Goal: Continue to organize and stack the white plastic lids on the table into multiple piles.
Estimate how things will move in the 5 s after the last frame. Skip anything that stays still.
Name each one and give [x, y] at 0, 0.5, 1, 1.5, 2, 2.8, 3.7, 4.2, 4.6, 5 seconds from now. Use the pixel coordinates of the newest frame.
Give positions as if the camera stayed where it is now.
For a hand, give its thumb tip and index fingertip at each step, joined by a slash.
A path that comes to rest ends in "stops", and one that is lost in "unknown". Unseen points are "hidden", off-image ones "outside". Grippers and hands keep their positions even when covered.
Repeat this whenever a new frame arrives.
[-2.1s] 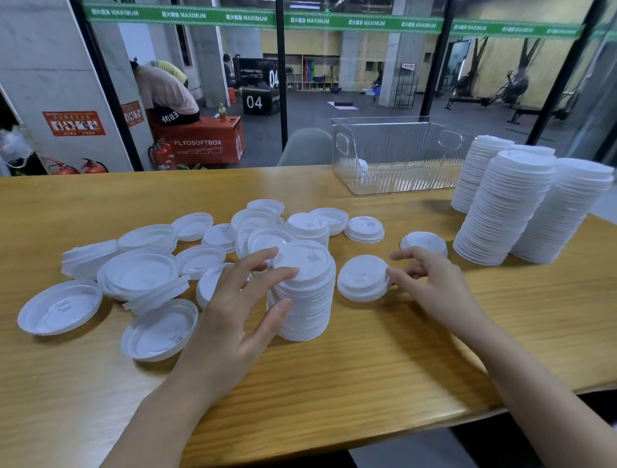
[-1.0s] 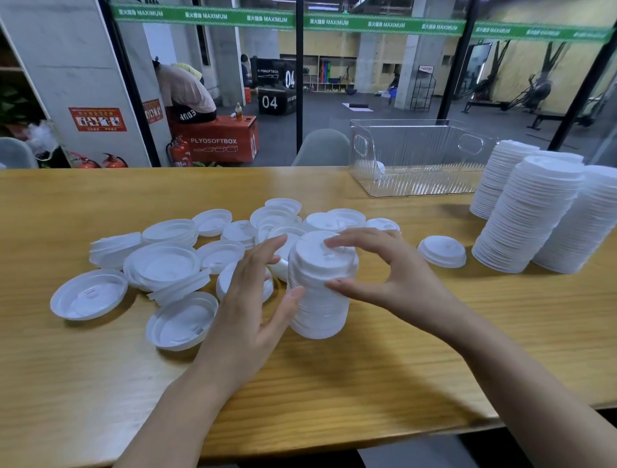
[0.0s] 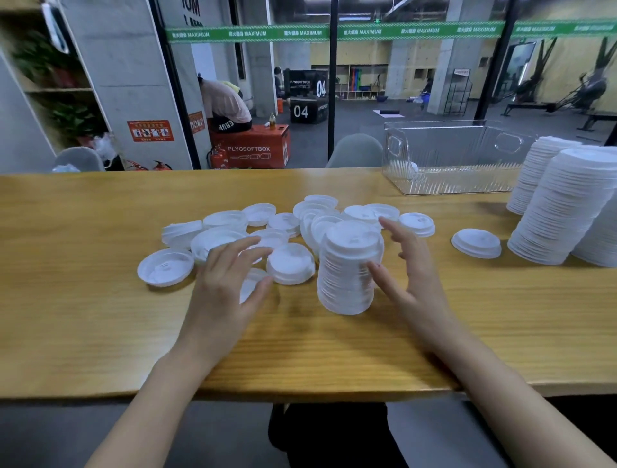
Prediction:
stack of white plastic lids: [348, 271] [348, 271] [357, 275] [346, 272] [328, 270] stops
white plastic lid: [352, 238] [352, 238] [378, 246] [353, 235] [333, 241] hidden hidden hidden hidden hidden
white plastic lid: [247, 255] [249, 251] [326, 206] [296, 193] [321, 200] [335, 234] stops
white plastic lid: [252, 287] [252, 287] [252, 287] [252, 287] [252, 287] [252, 287] [252, 287] [252, 287] [243, 294] [242, 296]
left hand: [269, 275]/[268, 252] [241, 266]/[246, 244] [308, 190]/[310, 176] [274, 188]/[273, 180] [293, 198]/[299, 189] [326, 259]/[316, 216] [323, 256]/[313, 225] [307, 257]/[295, 217] [267, 309]/[247, 266] [264, 306]/[229, 273]
right hand: [370, 261]/[379, 221] [364, 272]/[372, 230] [359, 249]/[375, 197] [334, 231]/[332, 191] [336, 223]/[338, 180] [352, 258]/[349, 228] [344, 254]/[341, 231] [348, 259]/[345, 226] [347, 271]/[355, 226] [349, 272]/[357, 229]

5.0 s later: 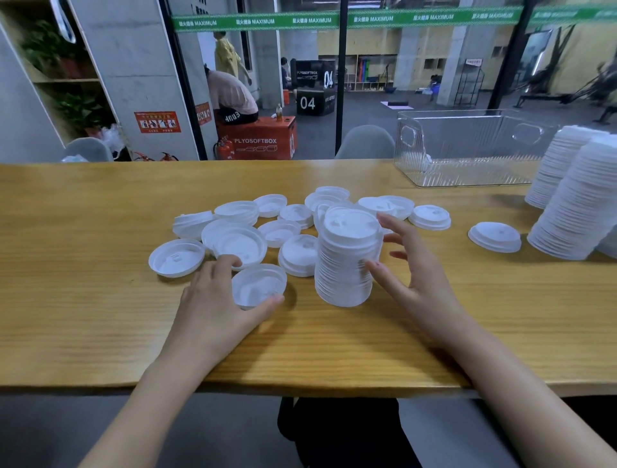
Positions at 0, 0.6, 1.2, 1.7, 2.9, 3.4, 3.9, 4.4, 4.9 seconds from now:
white plastic lid: [258, 286] [286, 234] [346, 212] [354, 223] stops
white plastic lid: hidden hidden hidden hidden [256, 234] [271, 273] [270, 273] [267, 259] [268, 227]
white plastic lid: [239, 245] [239, 245] [239, 245] [239, 245] [249, 238] [273, 291] hidden hidden hidden
left hand: [280, 297]/[244, 263] [321, 262]/[274, 185] [363, 240]/[343, 192] [373, 247]/[362, 209] [251, 235]/[255, 214] [275, 290]/[266, 253] [285, 305]/[266, 250] [274, 288]/[269, 240] [280, 252]/[261, 210]
right hand: [369, 263]/[377, 218] [370, 260]/[368, 222] [392, 243]/[403, 201] [386, 248]/[382, 216] [380, 254]/[380, 219] stops

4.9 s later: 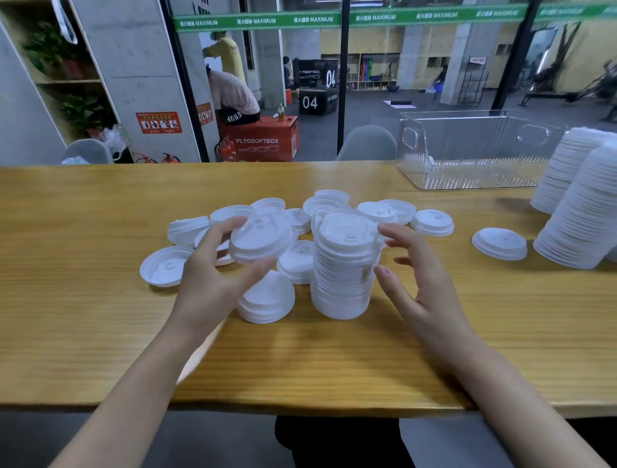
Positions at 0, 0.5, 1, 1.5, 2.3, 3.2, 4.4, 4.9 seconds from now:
white plastic lid: [261, 237] [349, 220] [347, 228] [345, 228] [345, 228] hidden hidden hidden
white plastic lid: [266, 293] [265, 293] [265, 292] [264, 292] [262, 269] [348, 223] stops
white plastic lid: hidden hidden hidden hidden [267, 296] [267, 296] [263, 287] [278, 217]
left hand: [273, 265]/[254, 219] [360, 250]/[346, 202] [351, 259]/[333, 204] [274, 325]/[265, 264] [266, 288]/[254, 258] [350, 237]/[342, 199] [269, 311]/[268, 276] [284, 237]/[283, 206]

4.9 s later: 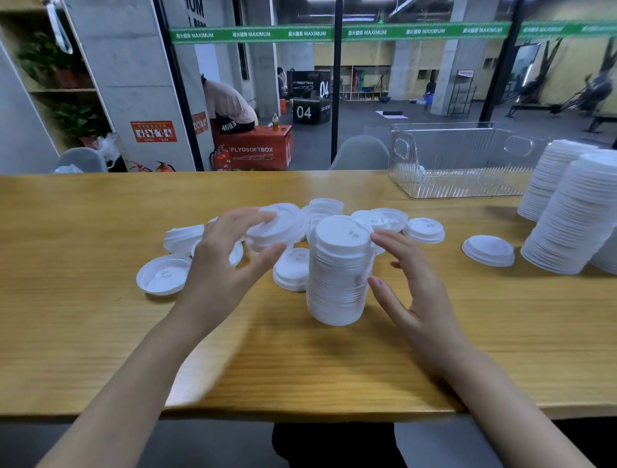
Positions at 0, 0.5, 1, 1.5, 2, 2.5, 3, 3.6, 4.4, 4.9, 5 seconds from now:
white plastic lid: [275, 226] [344, 225] [343, 230] [342, 230] [342, 230] [342, 230] [342, 230] hidden hidden hidden hidden
white plastic lid: hidden hidden hidden hidden [242, 251] [246, 279] [246, 266] [342, 217] [343, 227] stops
white plastic lid: [217, 252] [217, 252] [217, 252] [224, 255] [235, 252] [244, 290] [240, 280] [240, 280] [240, 280] [244, 284] [244, 284]
left hand: [280, 245]/[279, 215] [349, 244]/[350, 218] [349, 254]/[352, 224] [243, 270]/[241, 246] [230, 241]/[237, 231] [237, 277]/[234, 260] [256, 282]/[244, 254] [346, 231]/[345, 204] [299, 268]/[295, 232] [252, 303]/[251, 276] [251, 301]/[250, 276]

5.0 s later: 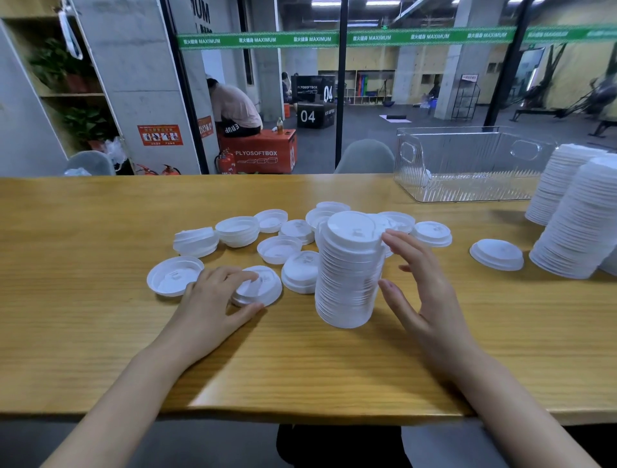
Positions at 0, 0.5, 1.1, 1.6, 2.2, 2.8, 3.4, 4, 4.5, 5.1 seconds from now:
stack of white plastic lids: [348, 271] [348, 271] [348, 271] [348, 271] [359, 267] [404, 269] [398, 266] stops
white plastic lid: [255, 286] [310, 215] [363, 222] [357, 227] [365, 225] [413, 225] [404, 223] [404, 223] [404, 223] hidden
white plastic lid: [301, 268] [301, 268] [301, 268] [301, 268] [301, 268] [301, 268] [301, 268] [305, 269] [298, 236] [402, 215]
left hand: [261, 303]/[259, 279] [303, 233]/[305, 206] [364, 241]/[363, 215] [357, 249]/[357, 212] [352, 318]/[333, 245] [413, 271]/[385, 203] [370, 244]/[359, 207] [318, 288]/[304, 251] [314, 252]/[298, 221] [411, 235]/[396, 194]
right hand: [383, 277]/[383, 234] [386, 275]/[389, 231] [390, 272]/[392, 229] [382, 278]/[381, 238] [367, 318]/[377, 253] [438, 258]/[441, 212] [441, 255]/[439, 219] [432, 269]/[435, 227] [434, 270]/[444, 225] [446, 269]/[449, 229]

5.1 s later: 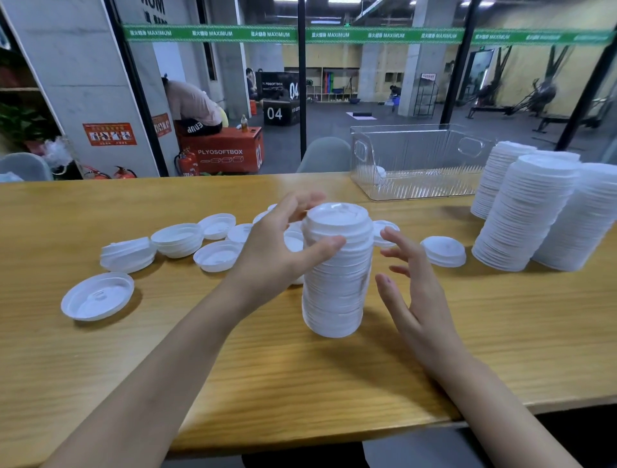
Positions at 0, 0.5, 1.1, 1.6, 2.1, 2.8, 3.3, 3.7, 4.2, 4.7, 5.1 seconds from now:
white plastic lid: [239, 283] [239, 283] [248, 283] [233, 244] [340, 216] [343, 225] stops
white plastic lid: [219, 256] [219, 256] [219, 256] [219, 256] [219, 256] [219, 256] [220, 253] [222, 257] [234, 280] [235, 285] [227, 223]
left hand: [341, 242]/[329, 198] [348, 258]/[336, 211] [255, 301]/[242, 261] [243, 260]/[228, 239] [339, 231]/[341, 206] [346, 248]/[348, 216] [237, 255]/[231, 242] [225, 261]/[227, 252] [209, 274]/[208, 270] [240, 304]/[235, 274] [227, 233]/[224, 222]

